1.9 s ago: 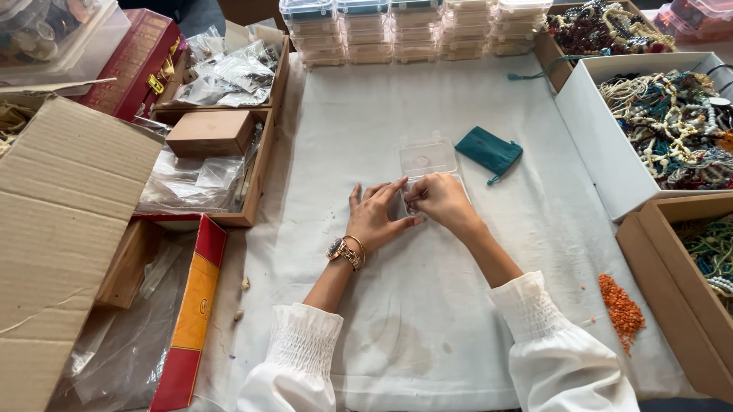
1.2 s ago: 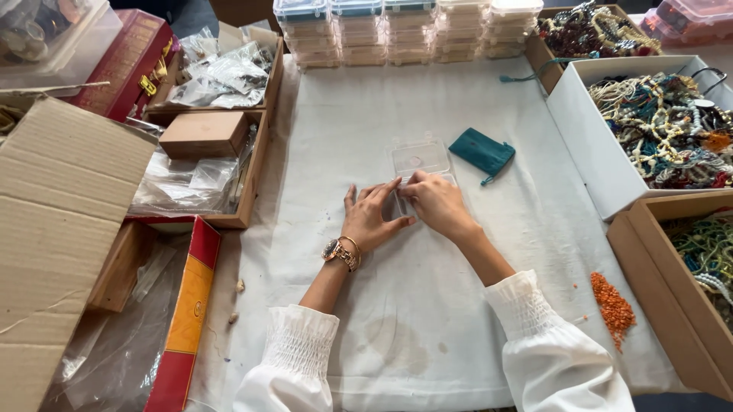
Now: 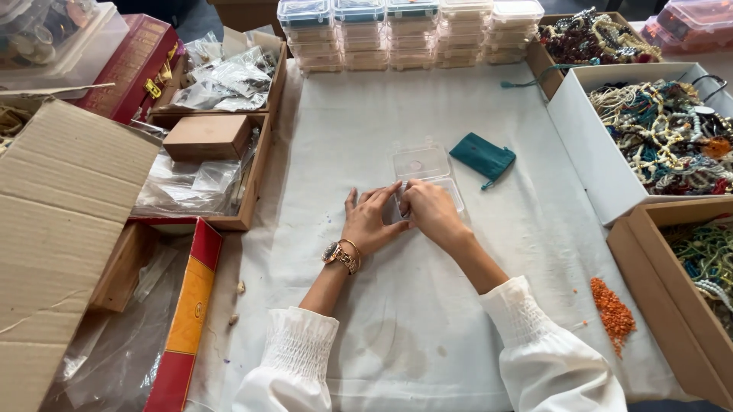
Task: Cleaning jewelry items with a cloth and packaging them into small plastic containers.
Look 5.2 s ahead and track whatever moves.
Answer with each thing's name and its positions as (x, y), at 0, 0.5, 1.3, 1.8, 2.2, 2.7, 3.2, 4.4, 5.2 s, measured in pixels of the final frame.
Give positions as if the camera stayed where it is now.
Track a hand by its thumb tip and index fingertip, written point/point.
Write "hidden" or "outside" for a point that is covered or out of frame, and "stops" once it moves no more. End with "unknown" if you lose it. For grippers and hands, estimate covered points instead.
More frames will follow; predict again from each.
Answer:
teal drawstring pouch: (482, 157) (482, 157) (482, 157) (478, 154) (485, 150) (476, 164) (429, 193) (424, 196) (421, 197)
pale pink cleaning cloth: hidden hidden (531, 152) (567, 182) stops
right hand: (410, 218)/(406, 209) (432, 204)/(434, 202) (519, 151)/(519, 149) (478, 182)/(483, 162) (500, 147)/(508, 146) (489, 141)/(489, 128) (448, 181)/(437, 169) (441, 200)/(426, 188) (436, 200)/(429, 193)

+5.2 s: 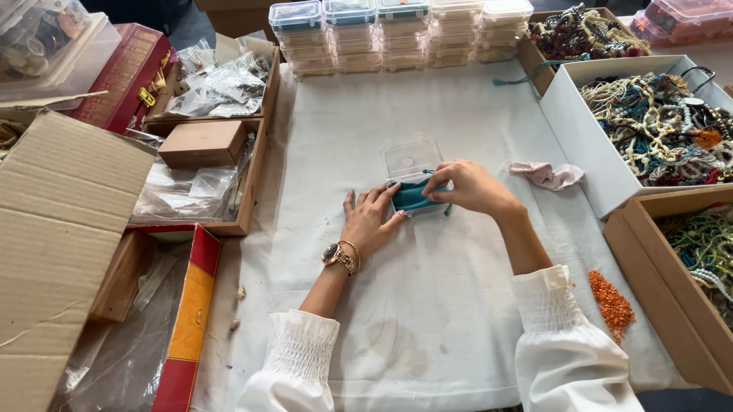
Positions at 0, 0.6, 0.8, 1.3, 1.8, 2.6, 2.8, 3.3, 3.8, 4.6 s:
right hand: (431, 198)/(424, 191) (440, 198)/(431, 195) (441, 198)/(434, 195) (446, 194)/(435, 185) (446, 197)/(435, 185) (459, 209)/(454, 183) (460, 203)/(455, 190) (445, 198)/(437, 190) (439, 201)/(439, 196) (443, 190)/(438, 182)

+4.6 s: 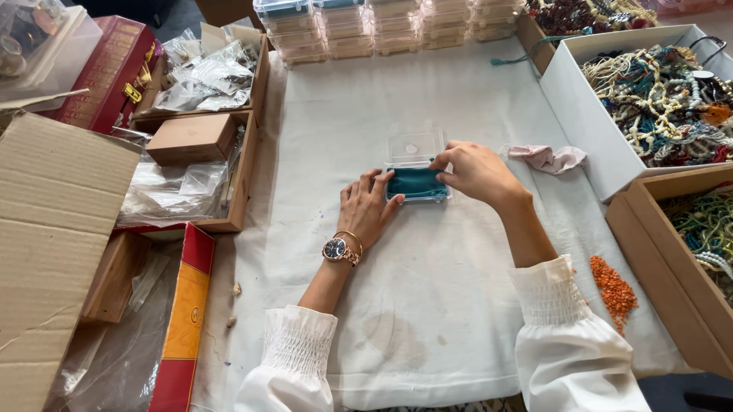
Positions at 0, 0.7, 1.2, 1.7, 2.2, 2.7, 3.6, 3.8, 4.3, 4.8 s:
left hand: (402, 196)/(388, 167) (404, 196)/(389, 170) (403, 197)/(389, 170) (403, 196)/(388, 168) (403, 196)/(388, 168) (403, 196)/(388, 168) (406, 199)/(384, 168) (406, 199)/(380, 163) stops
right hand: (439, 179)/(434, 172) (441, 181)/(438, 168) (439, 181)/(437, 170) (437, 176)/(435, 166) (439, 195)/(431, 191) (434, 192)/(427, 189) (444, 189)/(442, 136) (444, 188)/(443, 132) (441, 192)/(445, 121) (435, 198)/(443, 125)

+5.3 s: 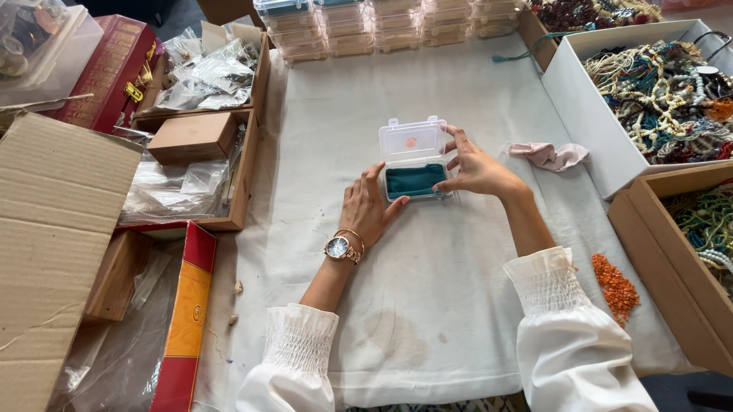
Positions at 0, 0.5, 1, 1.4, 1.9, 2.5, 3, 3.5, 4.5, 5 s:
left hand: (407, 200)/(378, 161) (407, 200)/(378, 161) (406, 200)/(378, 161) (407, 200)/(377, 161) (406, 200)/(377, 160) (407, 200)/(377, 161) (407, 200)/(377, 161) (408, 200)/(385, 163) (403, 190)/(386, 172) (404, 189)/(391, 169)
right hand: (436, 192)/(444, 124) (431, 194)/(443, 126) (435, 181)/(441, 131) (427, 191)/(441, 133) (433, 183)/(441, 133) (430, 181)/(442, 135) (430, 194)/(441, 137) (434, 195)/(434, 163) (429, 199)/(419, 165) (430, 191)/(423, 162)

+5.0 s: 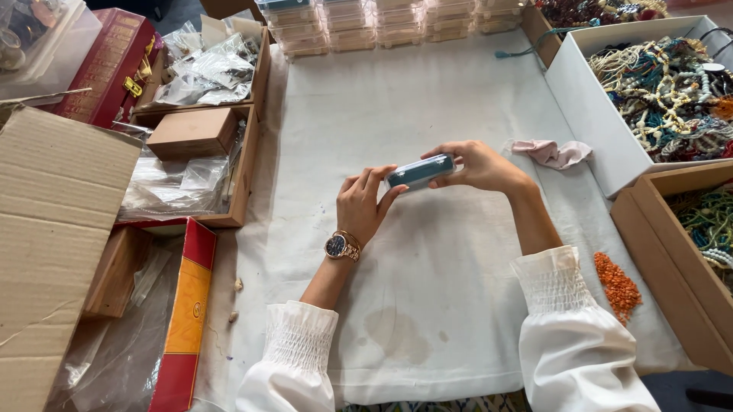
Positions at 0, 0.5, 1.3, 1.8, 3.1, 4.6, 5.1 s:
teal drawstring pouch: (420, 172) (416, 174) (399, 182) stops
pale pink cleaning cloth: (553, 153) (553, 153) (526, 150) (389, 188) (394, 178) (420, 162) (421, 159)
left hand: (405, 187)/(392, 167) (398, 184)/(388, 164) (416, 211)/(408, 174) (411, 204)/(394, 168) (408, 206)/(385, 162) stops
right hand: (432, 189)/(425, 159) (434, 181)/(428, 156) (532, 147)/(534, 140) (409, 186)/(400, 181) (404, 192)/(396, 177) (421, 181)/(412, 165) (421, 180)/(413, 166)

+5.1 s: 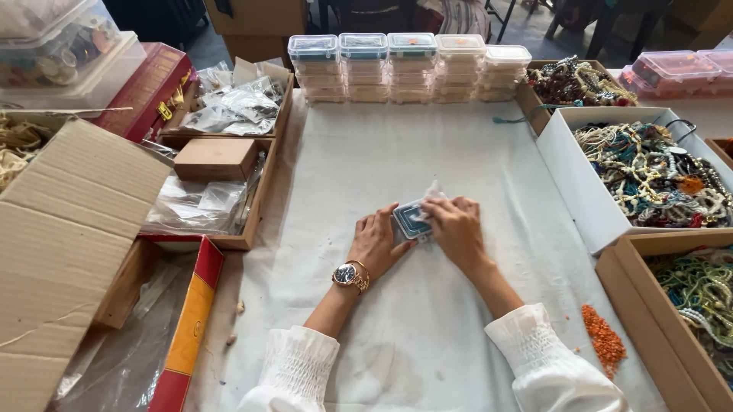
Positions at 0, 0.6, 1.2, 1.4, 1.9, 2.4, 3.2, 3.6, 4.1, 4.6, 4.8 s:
pale pink cleaning cloth: (431, 200) (440, 199) (426, 205) (406, 210) (411, 207) (420, 204) (415, 205) (437, 200) (441, 191) (441, 191) (408, 209)
right hand: (426, 219)/(419, 206) (438, 213)/(433, 207) (423, 221)/(418, 214) (413, 226)/(408, 217) (418, 223)/(413, 215) (425, 222)/(419, 214) (422, 227)/(417, 212) (434, 216)/(430, 202) (438, 213)/(432, 201) (439, 213)/(433, 200) (418, 229)/(411, 217)

